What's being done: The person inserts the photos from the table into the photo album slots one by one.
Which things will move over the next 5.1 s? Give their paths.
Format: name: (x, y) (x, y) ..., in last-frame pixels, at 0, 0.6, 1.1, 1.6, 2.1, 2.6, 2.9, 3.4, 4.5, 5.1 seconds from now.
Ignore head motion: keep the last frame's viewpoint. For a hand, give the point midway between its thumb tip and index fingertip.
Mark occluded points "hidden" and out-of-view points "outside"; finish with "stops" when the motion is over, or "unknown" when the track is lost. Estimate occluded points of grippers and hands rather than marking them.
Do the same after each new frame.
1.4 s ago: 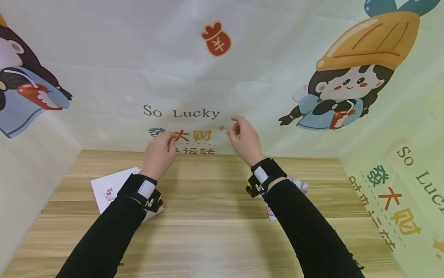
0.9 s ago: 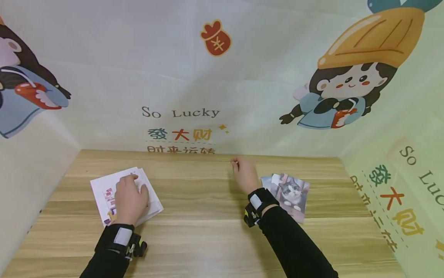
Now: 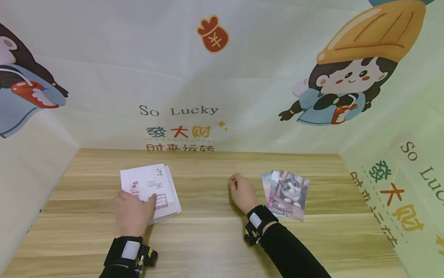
white photo album: (150, 195) (195, 193) (205, 195) (211, 193) (215, 191) (210, 192) (209, 194) (200, 193) (190, 194) (191, 195)
left hand: (139, 191) (182, 189) (190, 189) (198, 192) (201, 195) (201, 187) (197, 182) (174, 178) (152, 200) (165, 198)
right hand: (224, 178) (215, 188) (220, 191) (226, 188) (224, 176) (206, 166) (206, 170) (209, 188) (209, 194) (208, 193)

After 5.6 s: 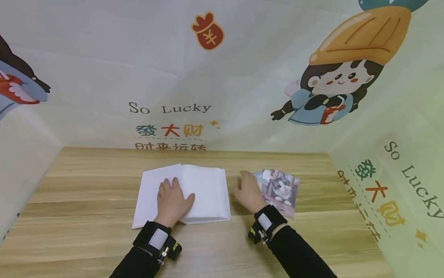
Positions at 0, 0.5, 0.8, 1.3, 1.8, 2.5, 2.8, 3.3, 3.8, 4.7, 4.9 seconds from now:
white photo album: (182, 195) (182, 195) (182, 195) (184, 197) (186, 200) (191, 207) (193, 210) stops
pink cat photo: (282, 192) (282, 192) (282, 192) (279, 192) (276, 177) (241, 151) (227, 151) (224, 153) (218, 153) (213, 158) (214, 160)
right hand: (232, 176) (284, 181) (282, 184) (281, 184) (278, 163) (247, 142) (235, 145) (230, 151) (224, 152) (220, 155) (224, 154)

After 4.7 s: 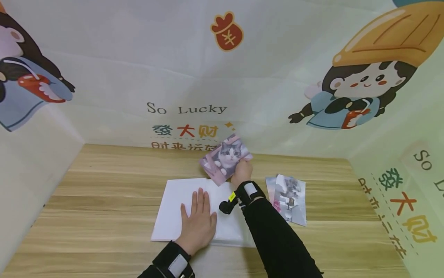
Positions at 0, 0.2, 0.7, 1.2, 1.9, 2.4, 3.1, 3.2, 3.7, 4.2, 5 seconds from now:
pink cat photo: (226, 159) (227, 161) (227, 164) (231, 163) (228, 164) (226, 171) (225, 181) (224, 182) (223, 182) (223, 188) (224, 201)
right hand: (233, 156) (237, 155) (234, 155) (237, 154) (234, 152) (233, 157) (234, 162) (235, 156) (218, 158) (215, 165) (215, 175)

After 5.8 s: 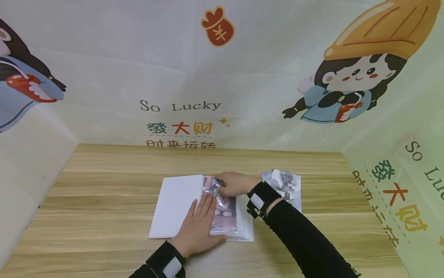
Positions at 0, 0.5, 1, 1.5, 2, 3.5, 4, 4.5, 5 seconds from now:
pink cat photo: (220, 205) (220, 205) (220, 205) (219, 200) (209, 194) hidden hidden hidden hidden
left hand: (216, 211) (216, 210) (216, 210) (217, 201) (208, 188) (172, 197) stops
right hand: (209, 180) (214, 174) (227, 170) (221, 173) (208, 173) (177, 192) (216, 160) (283, 169) (281, 175)

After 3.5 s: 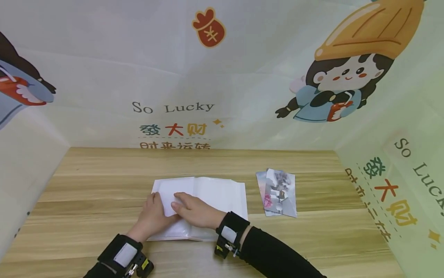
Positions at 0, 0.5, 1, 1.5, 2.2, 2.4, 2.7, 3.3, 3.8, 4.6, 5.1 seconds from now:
white photo album: (194, 208) (194, 209) (194, 209) (194, 209) (195, 208) (198, 209) (205, 211) (217, 217) stops
gray cat photo with pink flowers: (280, 192) (280, 192) (280, 192) (278, 192) (279, 194) (278, 189) (280, 179) (242, 156) (218, 154) (210, 153) (205, 158)
left hand: (167, 199) (168, 201) (168, 202) (168, 202) (170, 202) (173, 202) (181, 204) (190, 206) (182, 187) stops
right hand: (172, 194) (211, 161) (277, 169) (276, 175) (280, 175) (278, 172) (276, 160) (247, 135) (231, 139) (222, 157) (218, 162)

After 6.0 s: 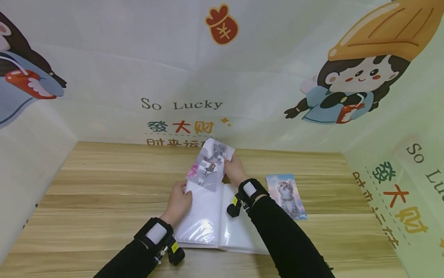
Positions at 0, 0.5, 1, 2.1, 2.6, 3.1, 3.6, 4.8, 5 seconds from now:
gray cat photo with pink flowers: (210, 164) (211, 163) (209, 168) (207, 177) (206, 177) (204, 185) (203, 192) (200, 211) (200, 212)
right hand: (221, 152) (224, 148) (221, 152) (218, 148) (200, 154) (199, 160) (197, 167) (194, 185) (195, 188)

